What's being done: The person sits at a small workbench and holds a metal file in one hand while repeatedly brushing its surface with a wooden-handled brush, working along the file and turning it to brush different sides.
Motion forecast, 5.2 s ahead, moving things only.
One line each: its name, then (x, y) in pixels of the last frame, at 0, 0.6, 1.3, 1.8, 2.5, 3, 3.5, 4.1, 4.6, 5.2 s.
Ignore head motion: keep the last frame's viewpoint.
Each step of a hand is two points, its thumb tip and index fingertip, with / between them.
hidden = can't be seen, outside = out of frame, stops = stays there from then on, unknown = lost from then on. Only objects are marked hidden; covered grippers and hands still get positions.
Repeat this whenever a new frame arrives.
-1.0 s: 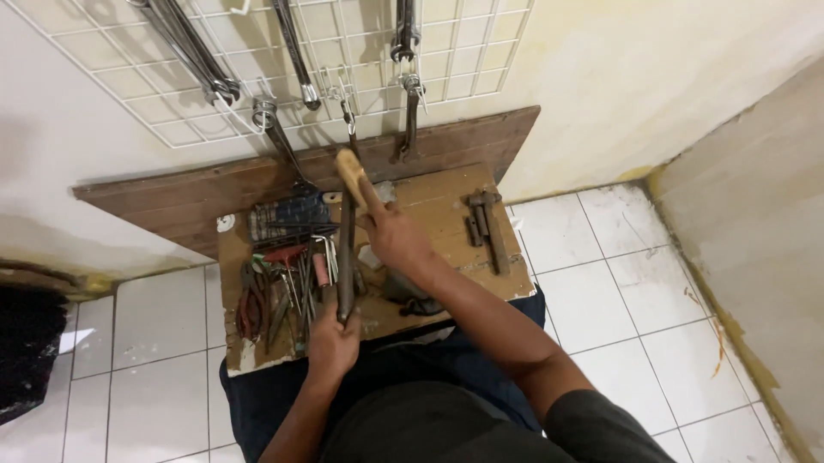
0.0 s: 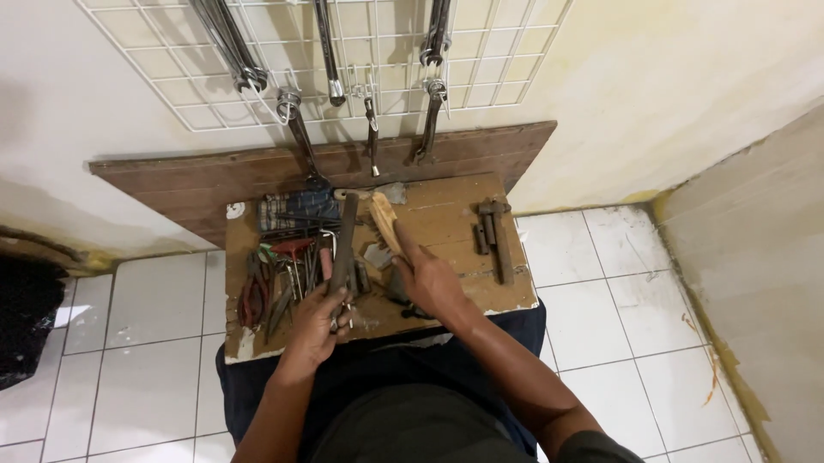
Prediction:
long dark metal file: (342, 255) (366, 251) (337, 256) (340, 258) (341, 253) (327, 243) (334, 254) (348, 248) (337, 249) (346, 251)
wooden-handled brush: (390, 231) (392, 192) (354, 257) (357, 230) (355, 248) (346, 269) (350, 243) (371, 200) (352, 244) (363, 214)
left hand: (343, 292)/(346, 284) (367, 306)/(361, 288) (342, 309)/(329, 288) (344, 307)/(331, 280) (345, 302)/(331, 281) (335, 298)/(323, 276) (341, 300)/(331, 287) (349, 299)/(335, 273) (336, 296)/(319, 272) (349, 301)/(337, 277)
right hand: (396, 264)/(396, 225) (394, 230)/(398, 185) (364, 294)/(354, 250) (375, 265)/(364, 226) (368, 281)/(357, 243) (360, 302)/(350, 258) (364, 288)/(359, 260) (379, 232)/(373, 193) (370, 270)/(355, 227) (379, 250)/(375, 210)

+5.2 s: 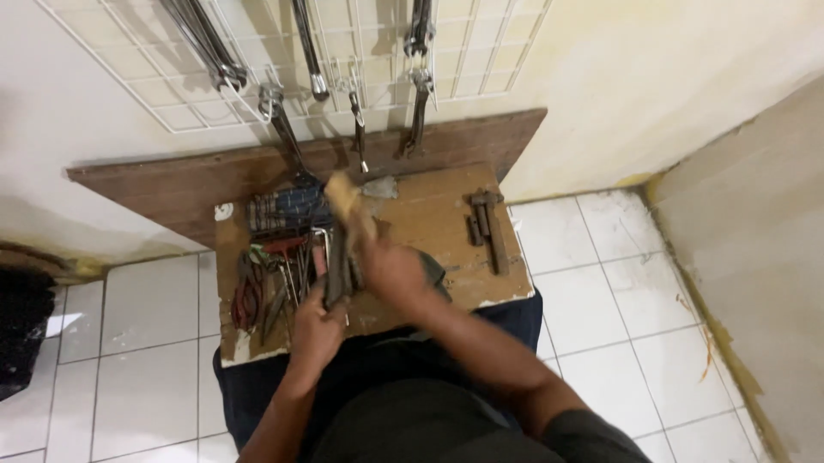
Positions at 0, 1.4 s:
wooden-handled brush: (352, 213) (362, 187)
right hand: (370, 248)/(363, 209) (370, 222)/(366, 177)

